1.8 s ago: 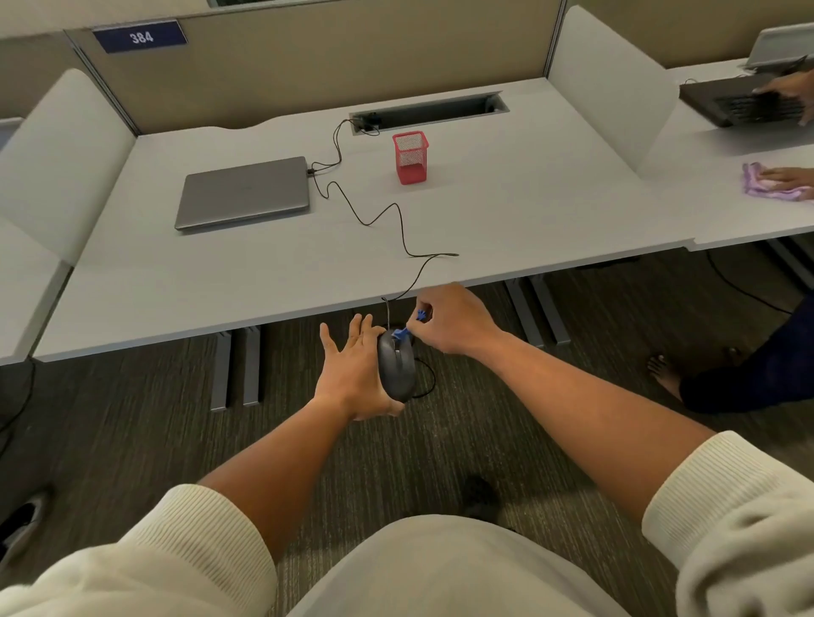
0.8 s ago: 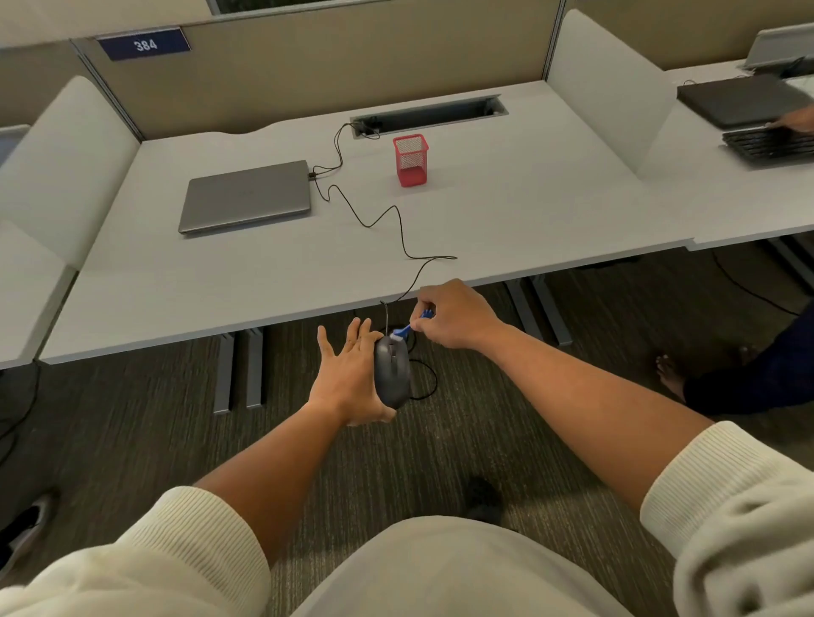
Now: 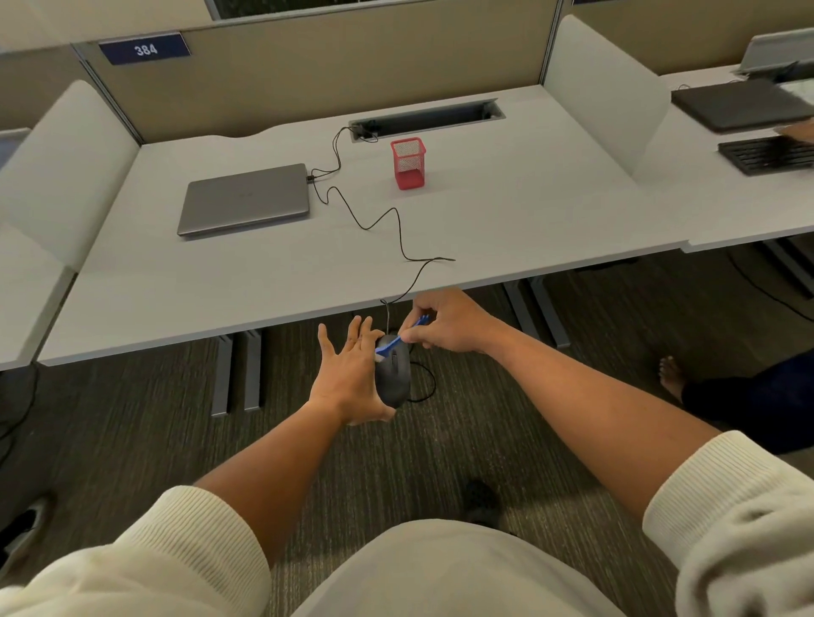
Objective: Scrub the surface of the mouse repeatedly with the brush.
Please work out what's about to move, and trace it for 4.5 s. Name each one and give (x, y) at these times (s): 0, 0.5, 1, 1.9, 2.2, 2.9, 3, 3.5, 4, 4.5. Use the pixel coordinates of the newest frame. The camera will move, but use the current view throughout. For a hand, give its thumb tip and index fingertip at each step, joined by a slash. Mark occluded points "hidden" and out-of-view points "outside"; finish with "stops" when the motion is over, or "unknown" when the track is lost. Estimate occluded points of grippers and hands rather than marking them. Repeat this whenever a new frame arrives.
black wired mouse: (393, 371) (395, 369) (394, 373) (397, 372) (398, 368) (401, 364) (402, 364) (386, 346) (394, 340) (407, 337)
small blue brush with white bristles: (403, 336) (421, 325) (420, 331) (420, 334) (414, 329) (427, 324) (431, 313) (439, 338) (450, 328) (454, 301)
left hand: (400, 409)/(380, 327) (403, 407)/(382, 326) (402, 412)/(381, 330) (404, 410)/(384, 327) (405, 407)/(385, 323) (408, 402)/(388, 320) (410, 402)/(389, 320) (410, 377)/(367, 325) (417, 372)/(382, 322) (429, 370)/(400, 319)
right hand: (406, 335)/(413, 333) (420, 323)/(425, 324) (420, 331)/(425, 330) (422, 331)/(429, 328) (418, 328)/(425, 325) (427, 323)/(435, 318) (434, 310)/(440, 308) (445, 334)/(452, 331) (455, 327)/(466, 324) (458, 299)/(472, 303)

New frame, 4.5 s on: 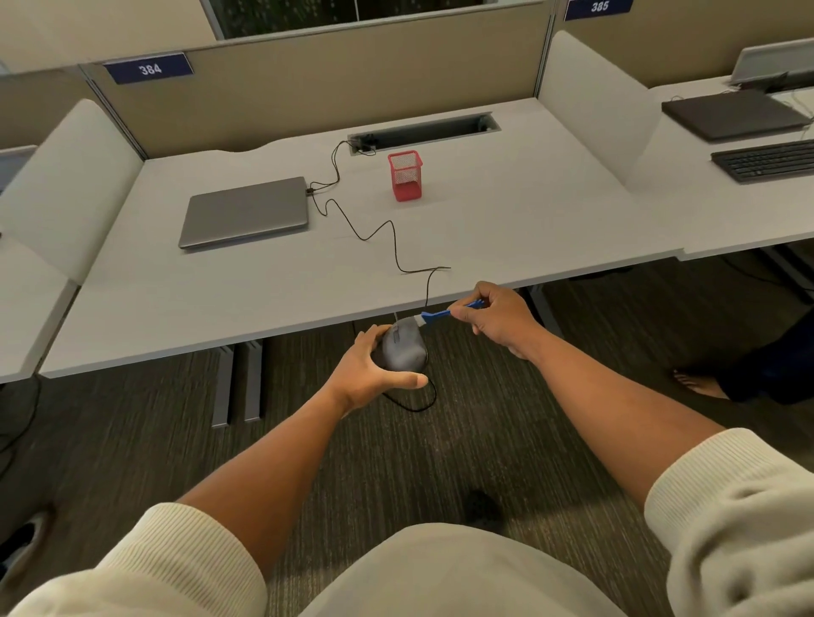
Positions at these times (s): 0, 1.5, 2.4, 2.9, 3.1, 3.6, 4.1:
black wired mouse: (403, 347) (381, 359) (393, 373) (402, 376) stops
small blue brush with white bristles: (449, 312) (422, 355) (404, 349) (409, 341) (418, 331) (417, 339) (425, 323)
left hand: (425, 381)/(397, 330) (402, 391)/(368, 339) (406, 409)/(376, 336) (409, 414)/(385, 334) stops
right hand: (453, 310)/(468, 313) (426, 348)/(435, 343) (402, 346)/(417, 340) (407, 339)/(422, 336) (420, 330)/(430, 329) (421, 338)/(431, 331) (427, 323)/(436, 319)

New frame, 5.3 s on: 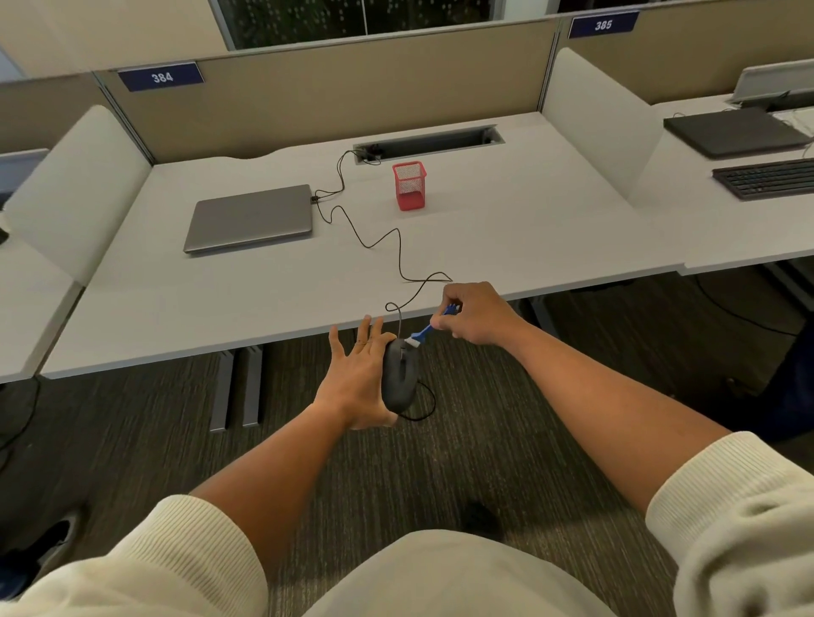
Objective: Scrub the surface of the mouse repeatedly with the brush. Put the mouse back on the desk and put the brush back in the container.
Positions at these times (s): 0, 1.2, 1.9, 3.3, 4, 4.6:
black wired mouse: (401, 377) (398, 376) (395, 373) (396, 257) (378, 209) (371, 198)
small blue brush with white bristles: (431, 326) (423, 324) (428, 322) (453, 196) (429, 163) (407, 151)
left hand: (402, 415)/(393, 331) (398, 416)/(396, 332) (394, 411)/(390, 330) (410, 296)/(371, 236) (391, 241)/(366, 202) (385, 226)/(364, 197)
right hand: (434, 322)/(443, 319) (426, 322)/(435, 320) (433, 321)/(440, 316) (467, 206)/(456, 205) (428, 171)/(427, 167) (405, 154)/(406, 152)

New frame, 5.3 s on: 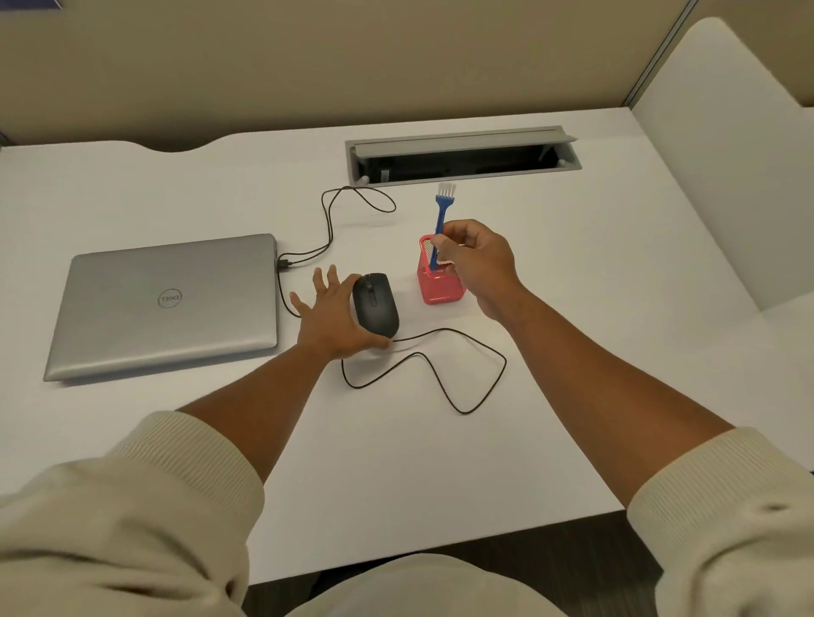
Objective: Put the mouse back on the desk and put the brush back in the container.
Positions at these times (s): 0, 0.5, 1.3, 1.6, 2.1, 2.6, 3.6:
black wired mouse: (375, 305) (387, 277) (369, 298) (362, 304) (359, 314) stops
small blue brush with white bristles: (440, 226) (450, 218) (444, 215) (443, 216) (447, 219) (442, 231) (440, 268)
left hand: (393, 342)/(360, 277) (400, 311)/(367, 256) (375, 341)/(349, 279) (365, 345)/(340, 288) (400, 273)/(360, 232) (447, 209)/(444, 203) (440, 240)/(434, 235)
right hand: (435, 233)/(439, 229) (446, 225)/(448, 221) (442, 223)/(443, 219) (442, 222)/(443, 218) (445, 226)/(446, 223) (442, 239)/(443, 233) (453, 246)/(450, 240)

